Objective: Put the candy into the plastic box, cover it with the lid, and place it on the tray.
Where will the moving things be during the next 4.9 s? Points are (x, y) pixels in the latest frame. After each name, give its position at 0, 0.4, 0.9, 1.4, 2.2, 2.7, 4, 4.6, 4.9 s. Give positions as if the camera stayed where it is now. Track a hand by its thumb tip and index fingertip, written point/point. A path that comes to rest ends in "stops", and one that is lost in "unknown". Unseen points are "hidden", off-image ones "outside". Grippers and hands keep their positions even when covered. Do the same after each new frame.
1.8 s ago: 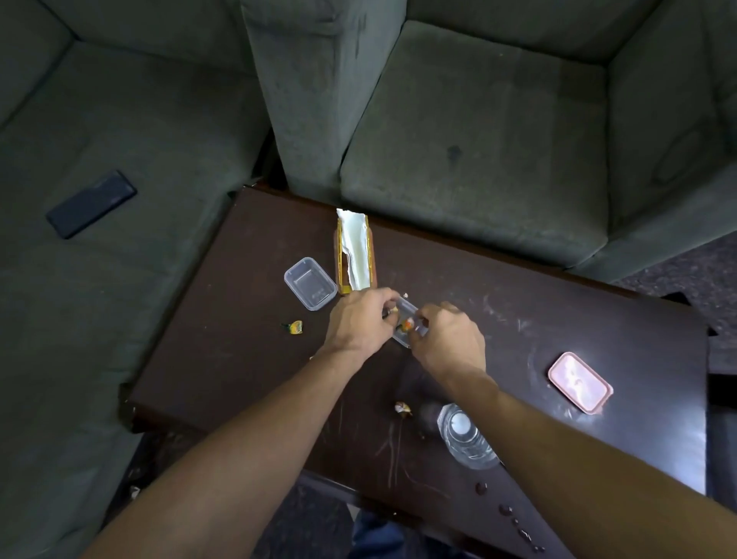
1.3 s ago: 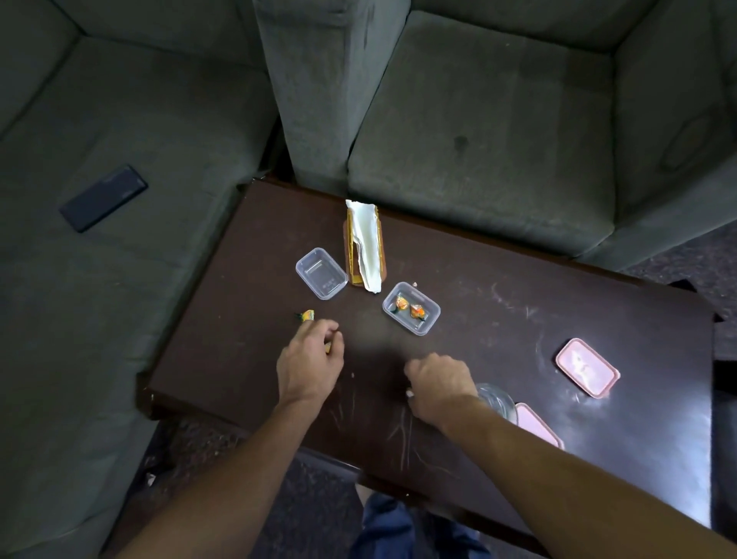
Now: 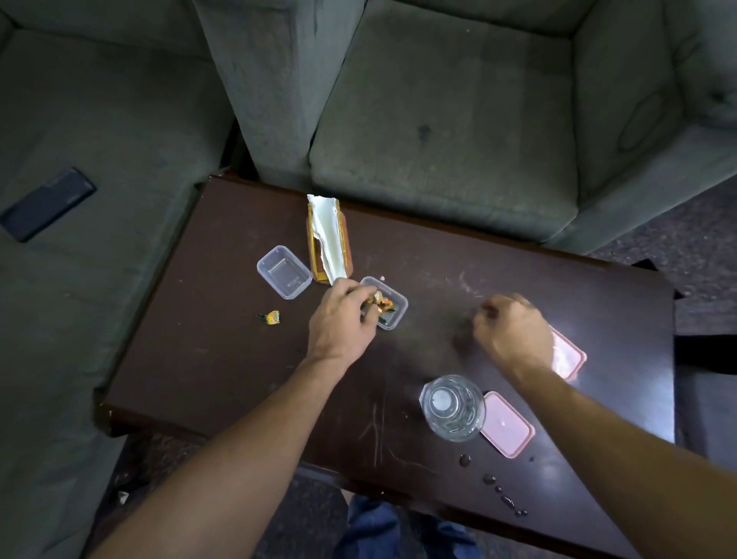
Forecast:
clear plastic box: (385, 303) (378, 301) (402, 309) (396, 314) (415, 313) (415, 312) (418, 314) (420, 312) (449, 312)
pink plastic lid: (565, 354) (544, 344) (475, 300) (415, 302) (415, 306) (416, 305) (421, 311) (424, 306) (458, 307)
left hand: (374, 306)/(373, 288) (363, 297)/(356, 277) (374, 304)/(377, 292) (374, 302)/(382, 301) (393, 303)/(389, 300) (395, 305)/(388, 303) (400, 308)/(393, 317) (401, 310)/(391, 319) (426, 306)/(420, 312)
right hand: (482, 314)/(483, 312) (531, 372)/(549, 331) (457, 319)/(488, 281) (408, 326)/(425, 282) (414, 334)/(428, 288) (414, 335)/(429, 293) (416, 332)/(426, 282) (418, 332)/(425, 283) (455, 320)/(465, 299)

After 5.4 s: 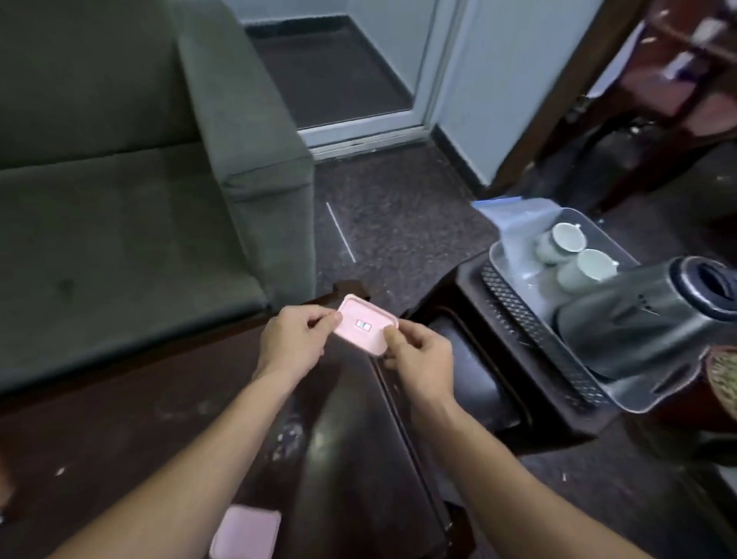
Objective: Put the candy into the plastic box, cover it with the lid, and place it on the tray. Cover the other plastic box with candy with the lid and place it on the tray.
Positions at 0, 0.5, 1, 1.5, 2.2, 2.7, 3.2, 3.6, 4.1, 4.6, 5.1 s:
clear plastic box: (365, 328) (571, 254) (561, 276) (554, 282) (539, 288) hidden hidden hidden hidden hidden hidden
clear plastic box: outside outside outside outside outside outside outside outside outside outside (65, 539)
pink plastic lid: (365, 325) (573, 250) (562, 273) (555, 279) (540, 284) hidden hidden hidden hidden hidden hidden
left hand: (338, 314)/(341, 319) (531, 241)/(523, 247) (525, 265)/(511, 260) (521, 271)/(507, 261) (390, 278)/(389, 281) (8, 473)/(25, 473) outside outside outside outside outside/(22, 555)
right hand: (387, 331)/(384, 327) (575, 282)/(582, 263) (552, 293)/(544, 312) (546, 293)/(540, 313) (435, 305)/(431, 297) (96, 458)/(89, 462) outside outside outside (35, 490)/(36, 484) (229, 520)/(236, 494)

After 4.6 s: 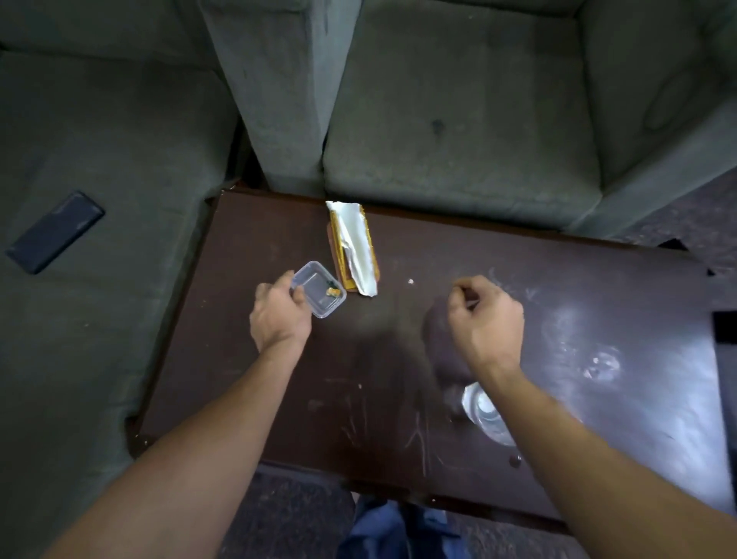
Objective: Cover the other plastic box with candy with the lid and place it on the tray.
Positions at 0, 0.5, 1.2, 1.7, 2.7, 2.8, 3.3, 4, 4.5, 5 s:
clear plastic box: (318, 289) (419, 336) (479, 328) (476, 334) (478, 331) (477, 331) (477, 332) (547, 324) outside outside
pink plastic lid: (552, 422) (548, 422) (580, 363) (501, 308) (482, 327) (481, 326) (480, 328) (556, 320) outside outside
left hand: (296, 288)/(289, 271) (395, 334)/(394, 329) (448, 321)/(453, 325) (459, 279)/(466, 300) (457, 319)/(454, 312) (456, 320)/(451, 314) (453, 321)/(453, 325) (535, 309)/(538, 313) outside outside
right hand: (459, 291)/(451, 286) (548, 403)/(547, 385) (561, 380)/(575, 336) (502, 340)/(524, 297) (488, 352)/(499, 311) (487, 354)/(498, 310) (485, 354)/(495, 307) (571, 341)/(576, 321) outside outside

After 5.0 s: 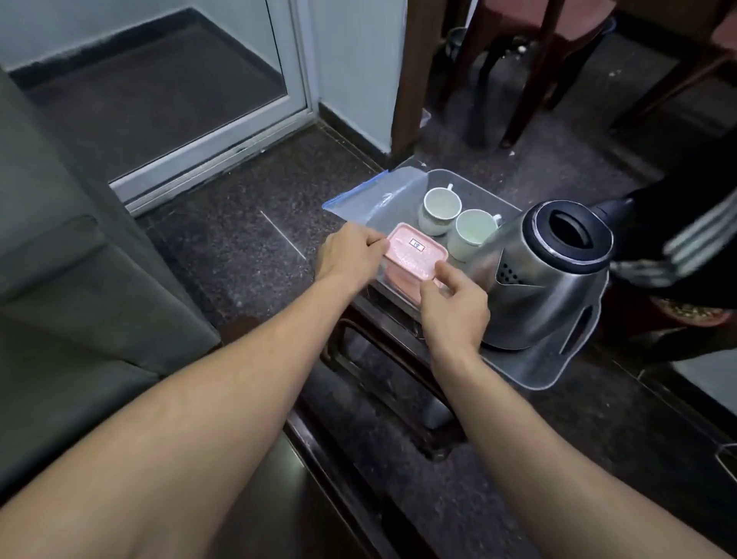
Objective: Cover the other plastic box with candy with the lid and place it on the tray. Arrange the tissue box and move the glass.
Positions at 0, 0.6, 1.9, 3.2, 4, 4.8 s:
left hand: (384, 242)/(387, 253) (388, 251)/(385, 266) outside outside outside outside
right hand: (431, 277)/(436, 260) (432, 289)/(439, 273) outside outside outside outside

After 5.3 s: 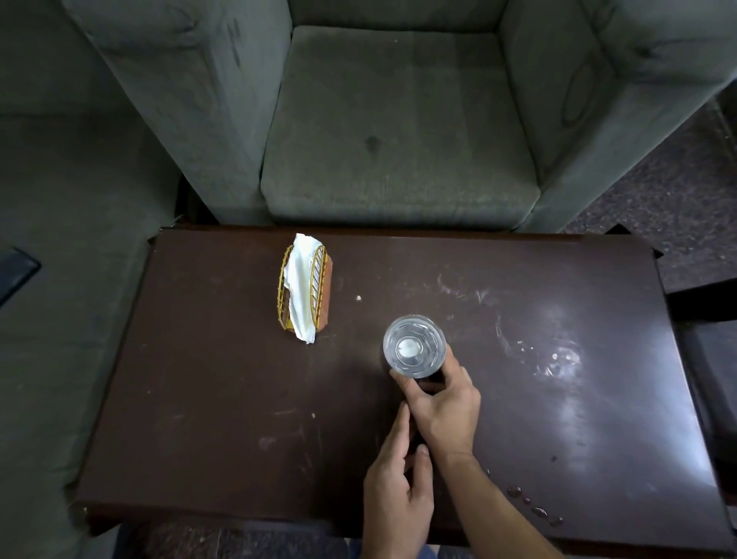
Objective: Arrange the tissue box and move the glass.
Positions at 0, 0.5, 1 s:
clear drinking glass: (415, 346) (401, 305) (396, 289)
left hand: (416, 448)/(400, 400) (413, 445)/(408, 396) (403, 422)/(399, 377)
right hand: (395, 372)/(422, 345) (382, 327)/(409, 309) (377, 311)/(405, 291)

